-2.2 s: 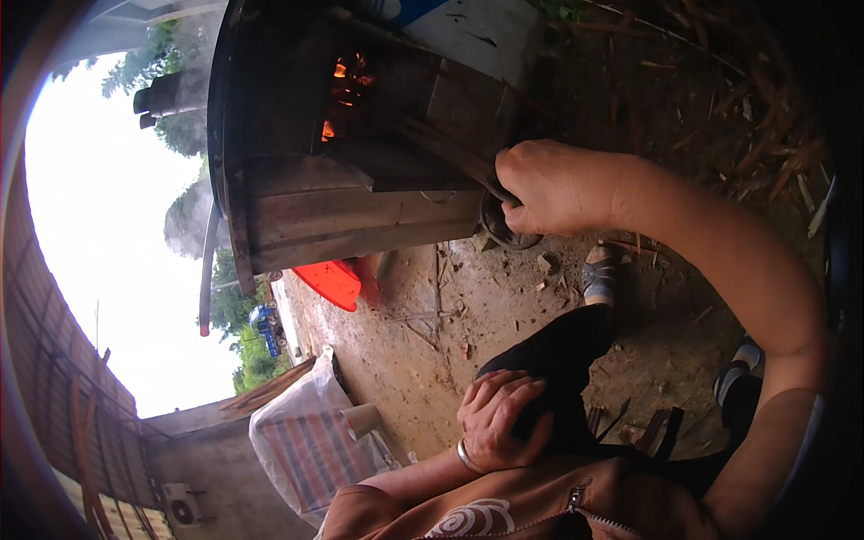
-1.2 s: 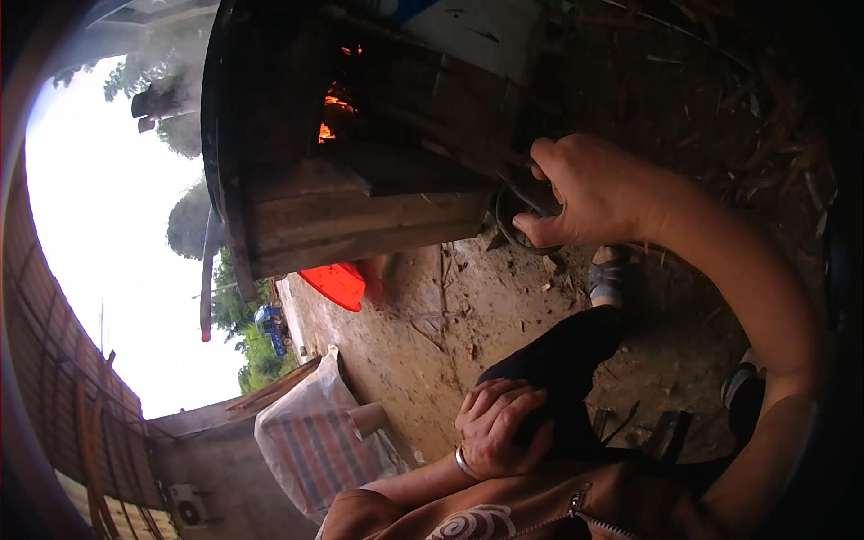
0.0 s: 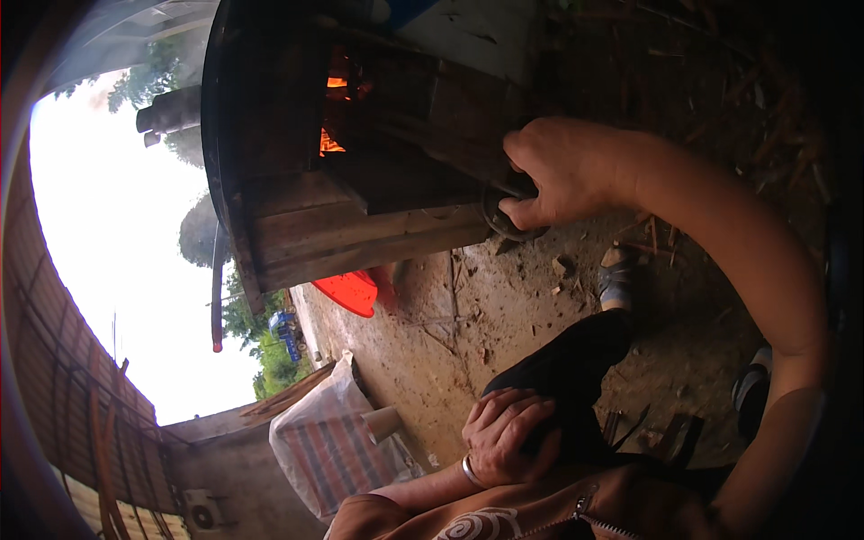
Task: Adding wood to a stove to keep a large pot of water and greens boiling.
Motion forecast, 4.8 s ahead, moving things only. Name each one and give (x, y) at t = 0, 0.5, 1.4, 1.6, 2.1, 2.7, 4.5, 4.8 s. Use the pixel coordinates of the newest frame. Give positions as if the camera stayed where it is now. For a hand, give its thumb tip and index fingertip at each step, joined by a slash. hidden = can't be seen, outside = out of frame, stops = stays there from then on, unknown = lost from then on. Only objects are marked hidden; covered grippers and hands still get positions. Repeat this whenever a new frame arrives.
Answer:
long metal fire tongs: (466, 159) (496, 156) (429, 160) (447, 157) (453, 156) (392, 128) (618, 294) (660, 241)
long firewood stick: hidden (416, 142) (389, 134) (392, 129) (391, 131) hidden (452, 202) (452, 202)
left hand: (553, 427)/(547, 401) (554, 425)/(553, 401) (549, 425)/(547, 403) (552, 425)/(550, 403) (547, 425)/(546, 402) (534, 422)/(533, 403) (524, 412)/(519, 402) (516, 412)/(509, 408)
right hand: (514, 211)/(545, 183) (565, 195)/(570, 222) (475, 205)/(490, 215) (498, 211)/(518, 231) (504, 166)/(493, 188) (420, 163)/(443, 165) (650, 403)/(665, 381) (677, 304)/(705, 301)

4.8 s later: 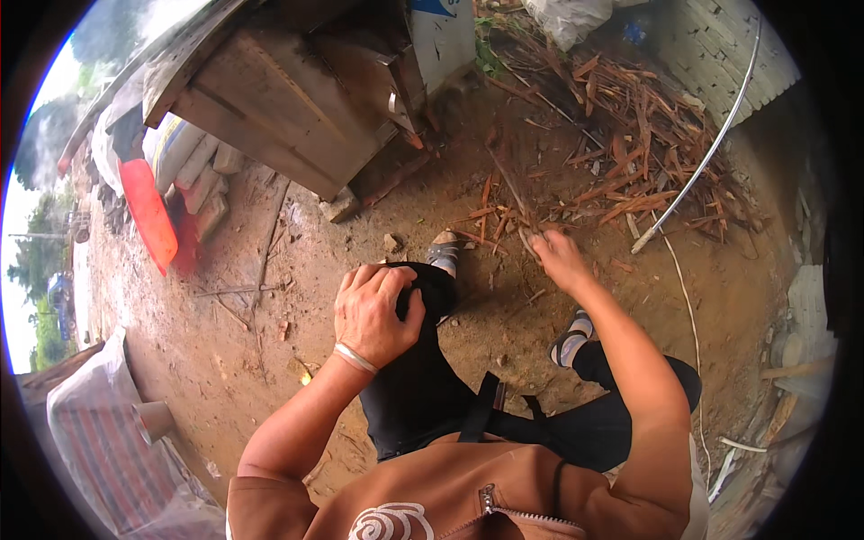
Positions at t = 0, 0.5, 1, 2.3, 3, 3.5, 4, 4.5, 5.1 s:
long metal fire tongs: (517, 200) (499, 195) (489, 206) (427, 220) (520, 273) (573, 296) (537, 289) (541, 268) (497, 291)
left hand: (412, 294)/(410, 282) (382, 290)/(382, 282) (389, 291)/(389, 285) (387, 292)/(391, 283) (406, 282)/(406, 276) (401, 280)/(400, 276) (388, 281)/(386, 277) (399, 281)/(397, 277) (392, 282)/(388, 279)
right hand: (528, 239)/(543, 251) (510, 236)/(524, 246) (499, 245)/(523, 247) (438, 235)/(437, 251) (534, 299)/(525, 308) (576, 324)/(561, 332) (552, 326)/(537, 332) (549, 307)/(549, 329) (504, 338)/(516, 351)

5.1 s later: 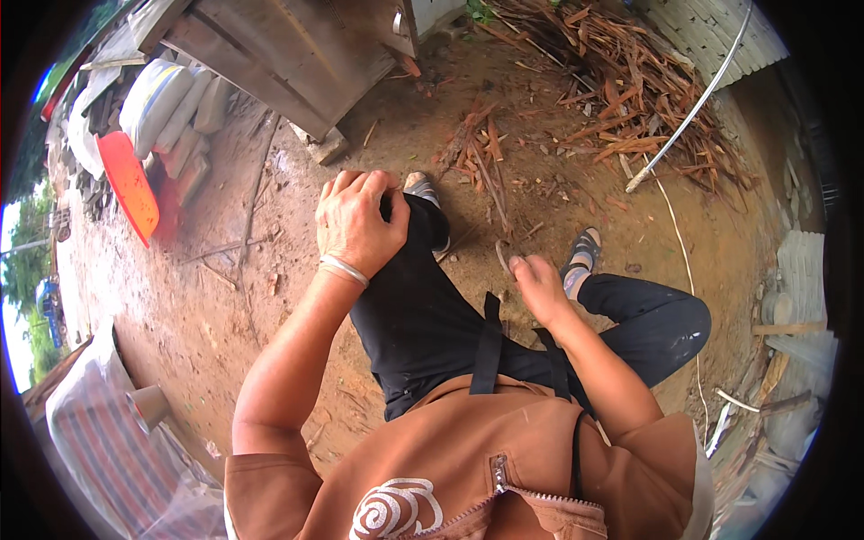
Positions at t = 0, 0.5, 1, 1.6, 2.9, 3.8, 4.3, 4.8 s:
long metal fire tongs: (499, 213) (473, 185) (521, 202) (554, 207) (532, 197) (534, 200) (531, 208) (560, 202)
right hand: (510, 260)/(521, 278) (497, 199)/(482, 216) (548, 256)/(543, 261) (580, 247)/(568, 256) (540, 250)/(553, 253) (546, 262)/(551, 271) (558, 259)/(561, 275) (595, 229)/(588, 245)

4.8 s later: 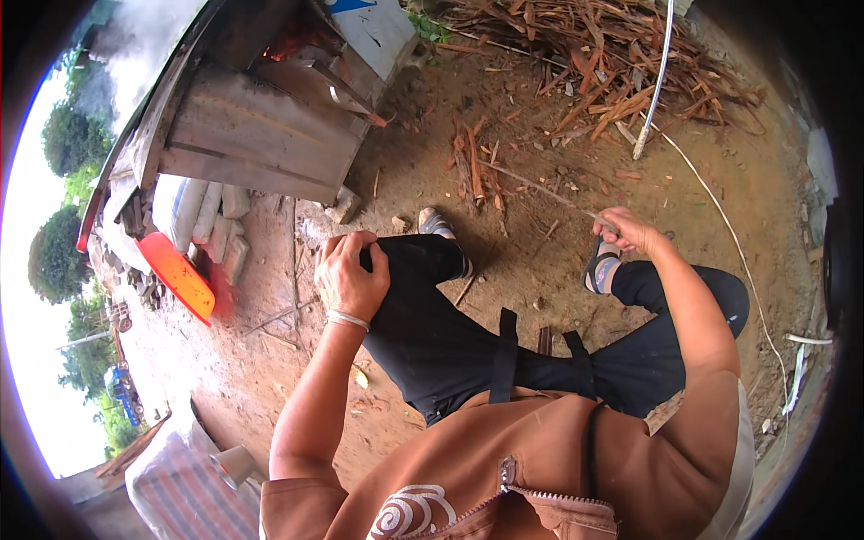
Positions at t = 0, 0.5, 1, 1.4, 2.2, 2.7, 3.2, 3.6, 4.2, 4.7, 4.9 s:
long metal fire tongs: (556, 197) (561, 197) (561, 198) (552, 187) (515, 188) (545, 191) (541, 166) (535, 153) (520, 158) (525, 163) (533, 165)
bunch of bark strips: (471, 165) (471, 165) (471, 165) (471, 161) (460, 155) (480, 137) (446, 114) stops
left hand: (374, 247)/(373, 243) (379, 255)/(379, 248) (394, 237)/(395, 230) (360, 253)/(363, 247) (361, 257)/(363, 251) (367, 253)/(367, 248) (466, 260)/(460, 247) (533, 261)/(533, 256) (542, 287)/(537, 284) stops
right hand: (599, 213)/(598, 232) (598, 213)/(598, 231) (607, 218)/(606, 235) (592, 203)/(595, 218) (548, 221)/(565, 226) (582, 232)/(597, 241) (595, 227)/(607, 228) (623, 231)/(622, 219) (631, 235)/(622, 220) (637, 242)/(625, 222) (642, 246)/(629, 225)

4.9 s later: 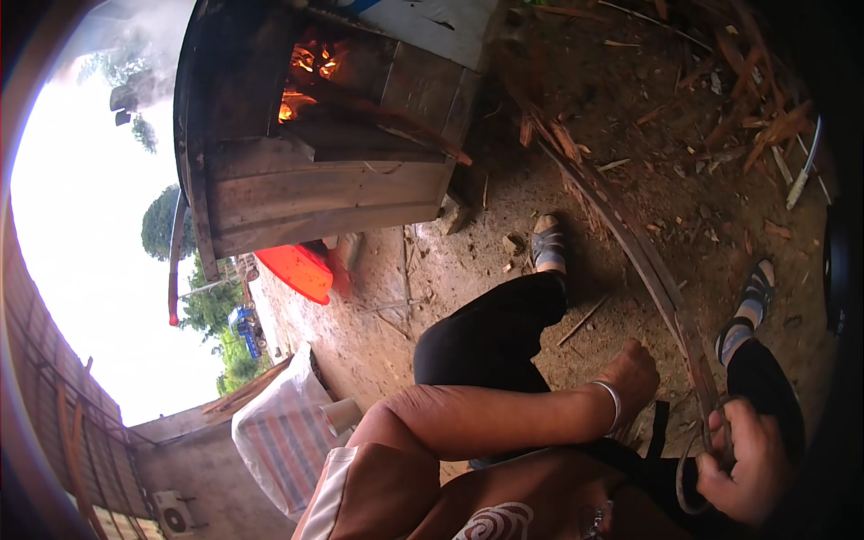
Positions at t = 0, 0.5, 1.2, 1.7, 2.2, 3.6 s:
long metal fire tongs: (656, 277) (631, 248) (317, 57) (312, 102) (379, 122) (434, 109)
bunch of bark strips: (551, 135) (124, 303) (296, 84) hidden hidden hidden
left hand: (633, 391)/(632, 381) (648, 384)/(650, 370) (646, 385)/(648, 366) (629, 399)/(629, 378) (629, 409)/(631, 387) (630, 416)/(634, 393)
right hand: (707, 471)/(720, 431) (751, 476)/(772, 412) (360, 30)/(401, 50) (316, 99)/(342, 101) (419, 157)/(451, 150) (479, 133)/(496, 147)

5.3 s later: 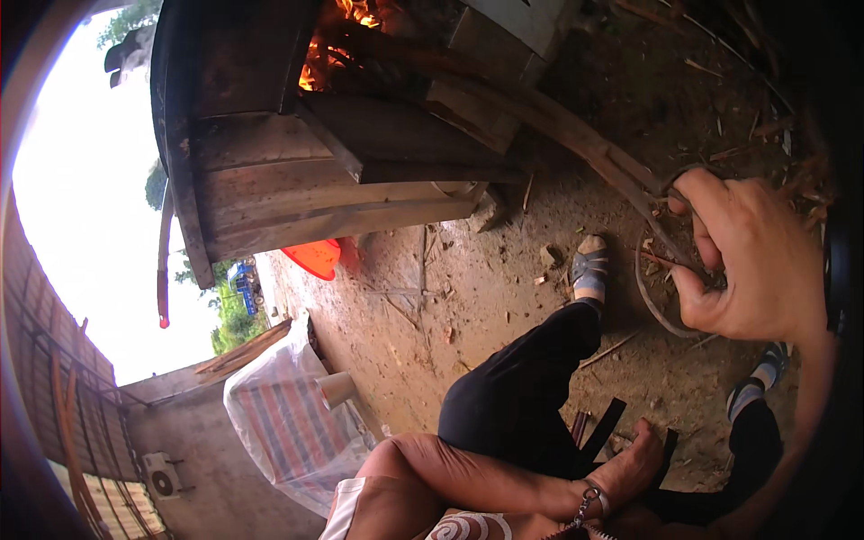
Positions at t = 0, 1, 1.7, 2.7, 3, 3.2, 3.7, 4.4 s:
long metal fire tongs: (587, 146) (692, 438) (664, 471) (418, 69) (411, 84) (419, 98) (422, 103) (455, 83)
left hand: (641, 467)/(650, 441) (604, 393)/(602, 378) (500, 403)/(492, 396) (498, 421)/(495, 421) unknown
right hand: (700, 274)/(690, 208) (705, 458)/(701, 474) unknown

